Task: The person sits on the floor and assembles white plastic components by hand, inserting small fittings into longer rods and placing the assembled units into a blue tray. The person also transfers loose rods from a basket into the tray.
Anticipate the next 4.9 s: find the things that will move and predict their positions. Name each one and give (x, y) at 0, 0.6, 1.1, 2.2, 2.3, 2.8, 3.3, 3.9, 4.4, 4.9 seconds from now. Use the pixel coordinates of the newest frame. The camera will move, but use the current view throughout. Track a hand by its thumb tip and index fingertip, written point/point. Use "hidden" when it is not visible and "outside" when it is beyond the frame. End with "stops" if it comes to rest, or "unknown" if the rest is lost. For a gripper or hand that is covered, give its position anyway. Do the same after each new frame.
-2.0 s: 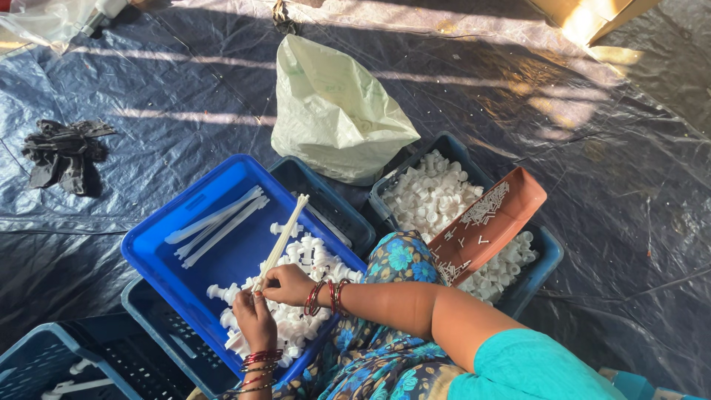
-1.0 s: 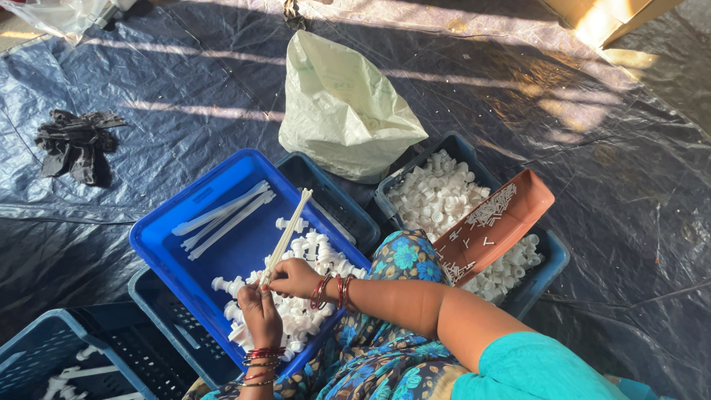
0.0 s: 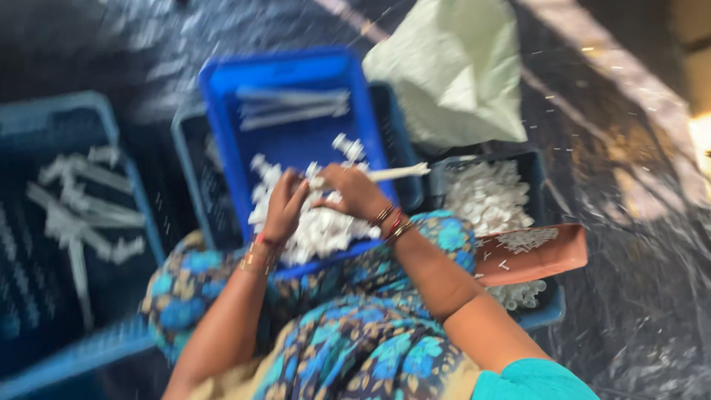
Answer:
long white plastic rod: (372, 176) (363, 190) (375, 194) (366, 188) (369, 185) (356, 162) (364, 174) (362, 214) (330, 171) (409, 263)
white threaded plastic fitting: (311, 178) (297, 180) (306, 201) (295, 177) (300, 178) (293, 161) (299, 191) (308, 261) (291, 253) (320, 266)
left hand: (306, 184)/(303, 181) (292, 182)/(296, 185) (321, 209)/(304, 191) (309, 193)/(293, 171) (312, 191)/(297, 173) (305, 170)/(294, 161) (313, 192)/(301, 181) (318, 258)/(305, 252) (280, 240)/(270, 229) (331, 260)/(321, 244)
right hand: (313, 205)/(319, 179) (302, 208)/(305, 182) (313, 213)/(315, 191) (308, 197)/(308, 186) (315, 187)/(318, 164) outside outside outside outside (458, 300)/(466, 281)

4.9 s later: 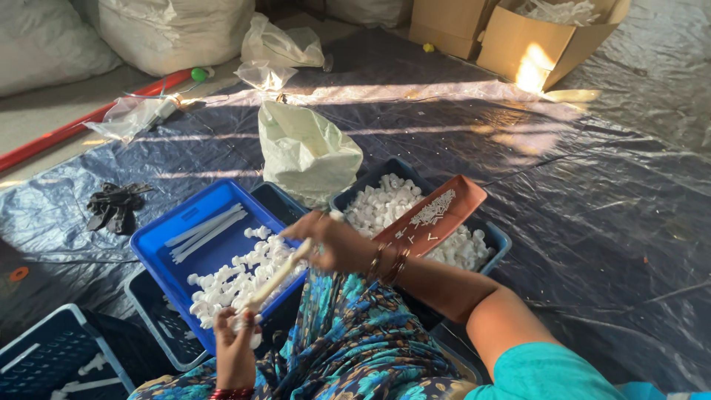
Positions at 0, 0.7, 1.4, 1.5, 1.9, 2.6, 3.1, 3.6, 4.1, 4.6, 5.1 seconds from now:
long white plastic rod: (284, 270) (300, 264) (315, 269) (316, 267) (320, 260) (297, 273) (178, 264) (151, 327) outside outside outside
white threaded plastic fitting: (244, 327) (248, 312) (276, 310) (282, 307) (285, 308) (250, 326) (178, 337) hidden hidden hidden outside
left hand: (246, 315)/(239, 310) (248, 298)/(242, 296) (271, 303)/(246, 296) (269, 305)/(247, 298) (265, 301)/(245, 298) (253, 313)/(244, 304) (165, 318)/(151, 326) outside (69, 372)/(113, 346) (186, 297)/(192, 300) (214, 289)/(215, 293)
right hand: (299, 259)/(285, 240) (251, 301)/(243, 283) (270, 305)/(263, 297) (266, 309)/(262, 291) (255, 305)/(256, 293) (255, 307)/(246, 295) (263, 253)/(266, 233) (266, 247)/(274, 232) (290, 226)/(295, 224) (270, 311)/(261, 280) (288, 302)/(281, 287)

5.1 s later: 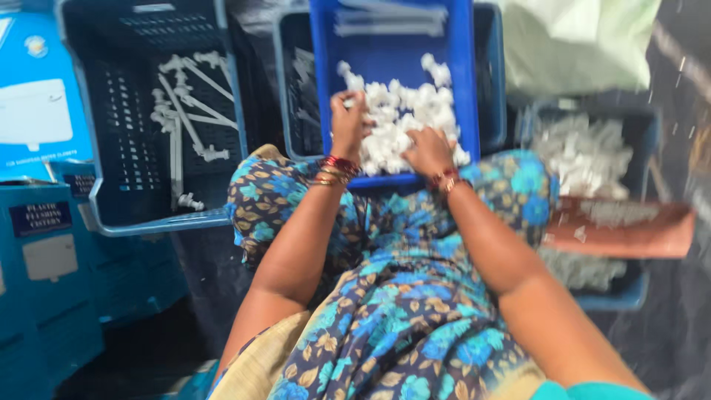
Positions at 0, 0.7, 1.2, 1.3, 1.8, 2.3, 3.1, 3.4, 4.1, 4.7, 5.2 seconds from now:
long white plastic rod: hidden (374, 24) (404, 40) (420, 19) (459, 88) (430, 111) (431, 112) (430, 115) (432, 118) stops
white threaded plastic fitting: (350, 103) (372, 93) (368, 87) (366, 84) (362, 97) (360, 92) (370, 93) (371, 93) (368, 96) (364, 103) (378, 110)
left hand: (360, 95)/(355, 95) (378, 82)/(384, 85) (380, 82)/(374, 78) (377, 80)/(373, 77) (375, 100)/(365, 88) (360, 94)/(358, 87) (373, 106)/(366, 98) (375, 105)/(367, 96) (370, 108)/(363, 101) (372, 115)/(362, 105) (389, 114)/(376, 103)
right hand: (404, 157)/(408, 137) (398, 27)/(400, 16) (393, 17)/(405, 14) (407, 21)/(430, 6) (459, 100)/(454, 85) (390, 110)/(389, 82) (385, 112)/(386, 99) (384, 110)/(386, 96) (381, 114)/(385, 99) (385, 118)/(382, 97) (394, 117)/(391, 101)

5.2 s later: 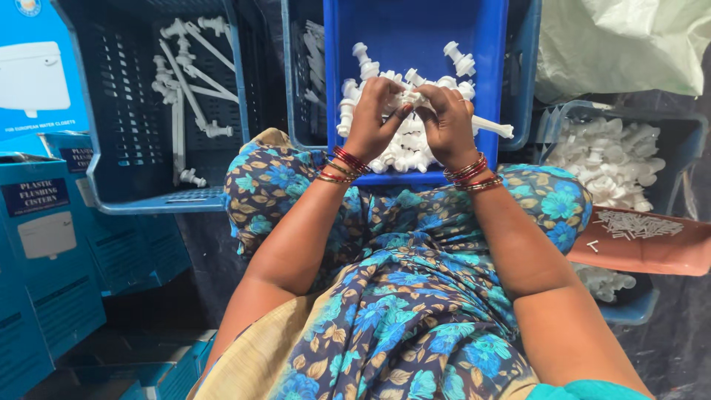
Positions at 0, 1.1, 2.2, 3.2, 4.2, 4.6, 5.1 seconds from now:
long white plastic rod: (461, 117) (465, 114) (470, 83) (455, 36) (478, 42) (471, 36) (471, 21)
white threaded plastic fitting: (400, 100) (403, 105) (373, 90) (374, 70) (405, 71) (395, 69) (384, 73)
left hand: (412, 106)/(398, 92) (409, 111)/(403, 96) (381, 92)/(381, 85) (376, 69)/(376, 72) (400, 71)/(401, 74) (389, 70)/(393, 72) (381, 71)/(386, 74)
right hand: (417, 109)/(415, 91) (419, 114)/(413, 95) (485, 92)/(507, 57) (532, 194)/(536, 195) (597, 83)/(597, 81) (420, 82)/(424, 75) (413, 83)/(411, 81)

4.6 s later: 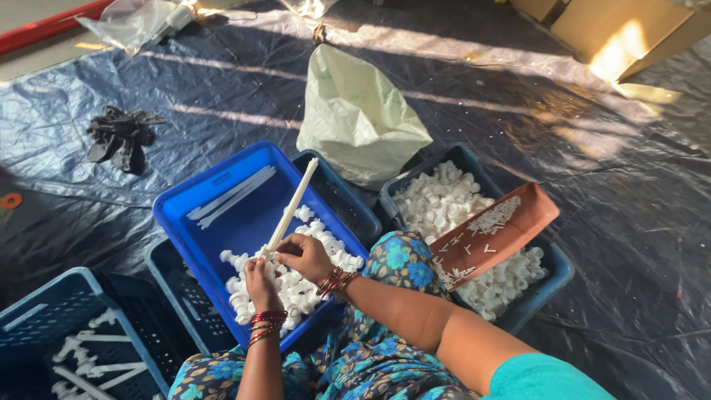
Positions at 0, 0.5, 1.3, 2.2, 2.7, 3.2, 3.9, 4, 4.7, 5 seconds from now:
long white plastic rod: (292, 208) (300, 198) (324, 188) (322, 211) (333, 242) (336, 246) (268, 214) (196, 227) outside outside
white threaded plastic fitting: (263, 257) (269, 264) (288, 252) (278, 258) (271, 268) (268, 270) (232, 263) (195, 287) (95, 363) outside
white threaded plastic fitting: hidden hidden hidden hidden hidden hidden hidden hidden (285, 243) (263, 225)
left hand: (259, 260)/(263, 260) (256, 264)/(262, 263) (268, 259)/(274, 258) (269, 260)/(267, 258) (267, 265)/(271, 265) (278, 262)/(269, 262) (239, 259)/(215, 262) (193, 273)/(170, 289) (232, 257)/(196, 273) (231, 257)/(205, 269)
right hand: (279, 256)/(278, 250) (277, 259)/(275, 258) (277, 265)/(279, 262) (278, 263)/(281, 253) (276, 280)/(277, 256) (272, 276)/(275, 259) (280, 249)/(269, 222) (281, 238)/(280, 212) (288, 251)/(275, 241) (264, 231)/(250, 217)

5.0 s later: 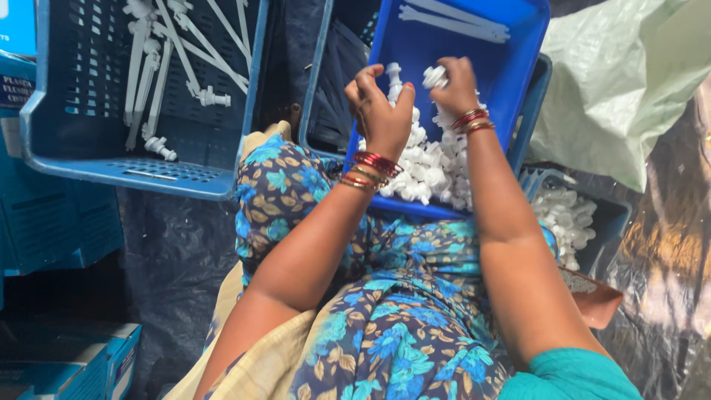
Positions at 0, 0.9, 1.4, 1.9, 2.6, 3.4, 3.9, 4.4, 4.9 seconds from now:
long white plastic rod: (453, 27) (471, 67) (463, 134) (479, 118) (508, 112) (475, 156) (479, 144) (475, 148) (482, 145)
white threaded plastic fitting: (393, 78) (397, 87) (434, 116) (413, 113) (422, 110) (411, 101) (416, 109) stops
white threaded plastic fitting: (435, 78) (482, 48) (460, 123) hidden hidden hidden hidden hidden hidden
left hand: (410, 87)/(379, 68) (419, 90)/(399, 80) (452, 128)/(440, 109) (427, 123)/(422, 102) (439, 125)/(434, 96) (411, 108)/(411, 98) (422, 116)/(419, 105) (422, 117)/(421, 101) (426, 120)/(425, 106)
right hand: (430, 84)/(436, 56) (470, 57)/(494, 31) (446, 135)/(482, 98) (490, 116)/(487, 111) (487, 120)/(514, 88) (438, 124)/(442, 97) (432, 129)/(439, 109) stops

